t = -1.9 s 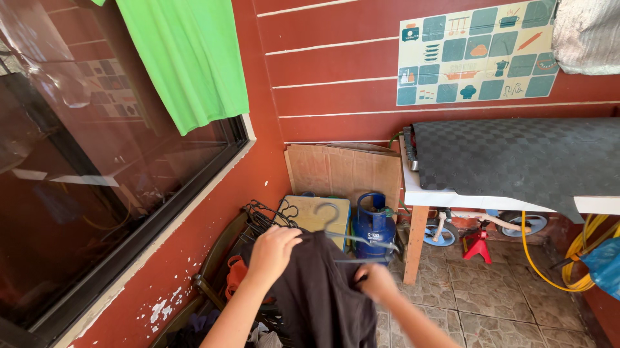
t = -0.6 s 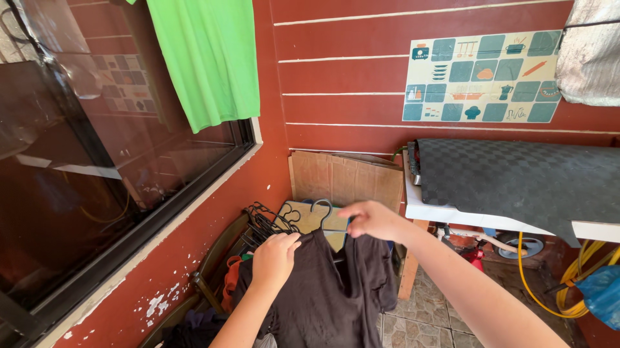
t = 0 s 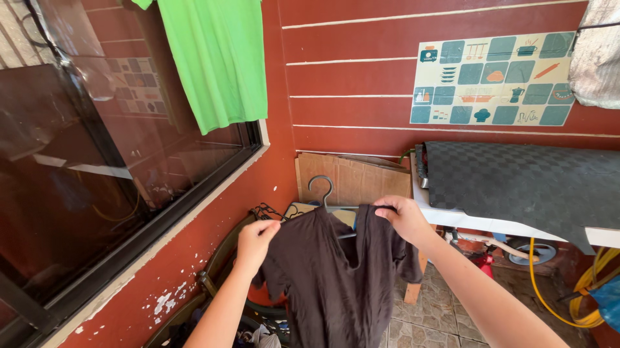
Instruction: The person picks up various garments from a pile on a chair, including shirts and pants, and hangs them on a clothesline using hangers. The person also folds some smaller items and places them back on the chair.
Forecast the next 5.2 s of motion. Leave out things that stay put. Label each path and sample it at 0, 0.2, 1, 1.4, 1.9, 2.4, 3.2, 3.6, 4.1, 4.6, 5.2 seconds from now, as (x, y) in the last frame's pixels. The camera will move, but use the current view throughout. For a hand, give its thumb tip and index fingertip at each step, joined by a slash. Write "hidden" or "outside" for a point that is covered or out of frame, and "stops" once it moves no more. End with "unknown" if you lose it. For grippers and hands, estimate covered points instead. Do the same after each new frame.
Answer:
dark V-neck T-shirt: (334, 285) (329, 277) (246, 158) (142, 85) (155, 82) (155, 106) (158, 132) (165, 135) (159, 140) (181, 136) (156, 125)
dark gray plastic hanger: (326, 208) (322, 191) outside outside outside outside stops
left hand: (277, 224)/(276, 223) (248, 204)/(252, 204) (128, 118)/(117, 111) outside outside (87, 172)/(85, 158) outside outside (155, 303)/(152, 290) (80, 314)/(72, 311) (149, 155)/(58, 106)
right hand: (377, 211)/(377, 205) (373, 197)/(371, 192) outside outside outside (249, 131)/(251, 112) (322, 161)/(319, 161) (337, 151)/(331, 149) (291, 222)/(288, 218) (311, 213)/(310, 217) (287, 225)/(290, 222)

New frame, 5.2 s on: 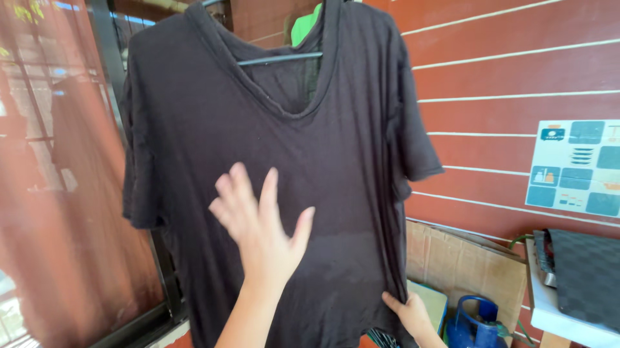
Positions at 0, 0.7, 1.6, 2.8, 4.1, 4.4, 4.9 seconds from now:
dark V-neck T-shirt: (300, 189) (226, 183) (278, 176) (342, 148) (240, 193) (211, 195) (236, 194)
dark gray plastic hanger: (279, 59) (279, 59) (279, 59) outside outside outside outside
left hand: (310, 215)/(274, 178) (368, 212)/(341, 148) (290, 191)/(282, 154) (227, 188)/(194, 134) (62, 139)/(69, 106) (89, 117)/(75, 83) (102, 105)/(81, 79)
right hand: (382, 298)/(385, 295) (368, 140)/(360, 130) (446, 86)/(446, 77) (103, 128)/(78, 91) (70, 76)/(48, 61) outside outside

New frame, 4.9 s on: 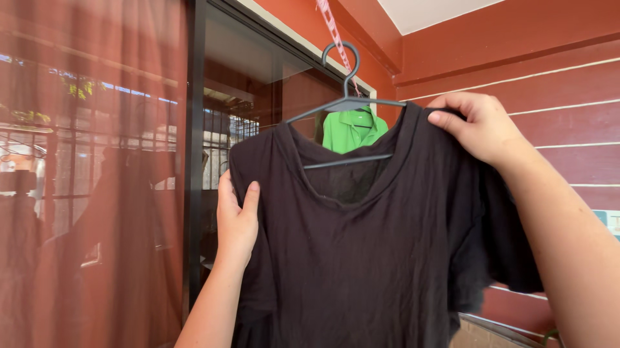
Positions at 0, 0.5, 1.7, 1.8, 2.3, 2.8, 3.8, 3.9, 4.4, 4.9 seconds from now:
dark V-neck T-shirt: (358, 256) (420, 241) outside hidden hidden hidden hidden hidden hidden hidden
dark gray plastic hanger: (346, 102) (426, 80) outside hidden hidden hidden hidden hidden hidden hidden
left hand: (256, 183)/(239, 163) (332, 228)/(306, 203) outside outside outside unknown
right hand: (432, 114)/(428, 107) (514, 103)/(521, 102) unknown

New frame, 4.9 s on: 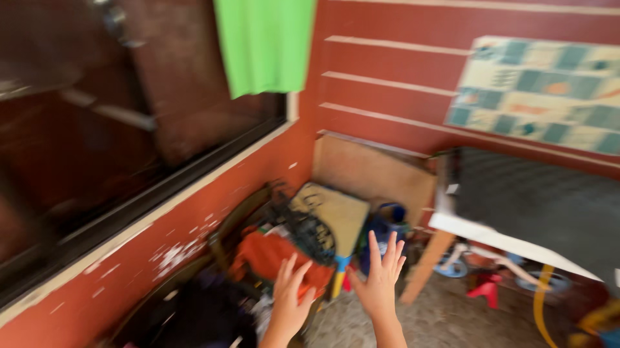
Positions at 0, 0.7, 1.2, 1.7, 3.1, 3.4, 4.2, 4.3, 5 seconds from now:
black pants: (208, 311) (208, 311) (195, 330) (259, 280) (357, 332) (377, 304) (362, 317) (359, 312) (296, 298)
left hand: (313, 290)/(309, 264) outside/(172, 335) outside/(154, 329) (217, 252)/(221, 243) (335, 275)/(351, 254) (303, 301)/(305, 293) (305, 267)/(308, 260) (299, 267)/(298, 264) (257, 250)/(257, 252)
right hand: (348, 269)/(373, 233) (239, 343)/(243, 299) (219, 346)/(222, 318) (307, 280)/(306, 262) (405, 282)/(399, 278) (438, 267)/(429, 257) (457, 296)/(451, 284) (453, 302)/(448, 293) (354, 288)/(357, 274)

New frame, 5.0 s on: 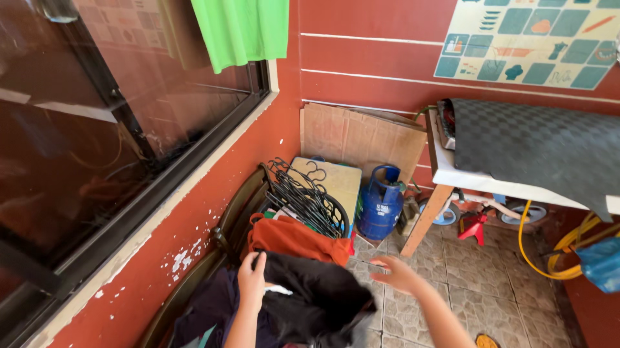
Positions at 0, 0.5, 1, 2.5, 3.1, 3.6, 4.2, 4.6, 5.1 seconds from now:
black pants: (315, 298) (288, 281) (279, 276) (367, 300) (447, 315) (474, 341) (465, 341) (455, 324) (449, 317)
dark gray plastic hanger: hidden hidden hidden (383, 267) (462, 290) (458, 290) (488, 292) (478, 276) (454, 270)
left hand: (264, 254)/(263, 255) (263, 260)/(264, 257) (260, 264)/(262, 262) (363, 233)/(367, 239) (427, 238)/(423, 232) (447, 262)/(442, 255) (438, 308)/(438, 280) (419, 279)/(417, 266) (387, 271)/(392, 265)
right hand: (372, 277)/(371, 260) (320, 233)/(319, 217) (311, 216)/(314, 213) (433, 279)/(425, 280) (500, 279)/(494, 271) (498, 268)/(494, 266) (514, 263)/(509, 256) (501, 293)/(509, 266) (547, 286)/(535, 268)

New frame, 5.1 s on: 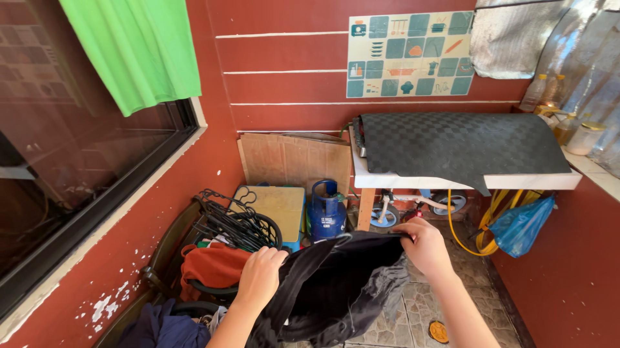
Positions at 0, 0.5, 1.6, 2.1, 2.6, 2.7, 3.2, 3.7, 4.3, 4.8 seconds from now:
black pants: (334, 288) (318, 282) (335, 297) (336, 292) (332, 298) (327, 298) (340, 288) (344, 269) (365, 264) (382, 271)
dark gray plastic hanger: (334, 247) (311, 232) (321, 258) (321, 250) (311, 243) (314, 243) (332, 220) (354, 205) (377, 201) (389, 203)
left hand: (280, 261)/(284, 255) (264, 258)/(263, 249) (303, 239)/(306, 238) (318, 255)/(318, 237) (305, 247)/(313, 234) (309, 247)/(316, 236) (295, 255)/(293, 228) (300, 276)/(300, 256) (320, 294)/(316, 290) (364, 316)/(369, 286)
right hand: (404, 244)/(393, 232) (365, 247)/(366, 223) (374, 257)/(373, 248) (387, 239)/(387, 234) (379, 266)/(374, 253) (372, 256)/(367, 240) (371, 243)/(372, 234) (389, 230)/(393, 222) (416, 229)/(416, 219) (430, 235)/(428, 226)

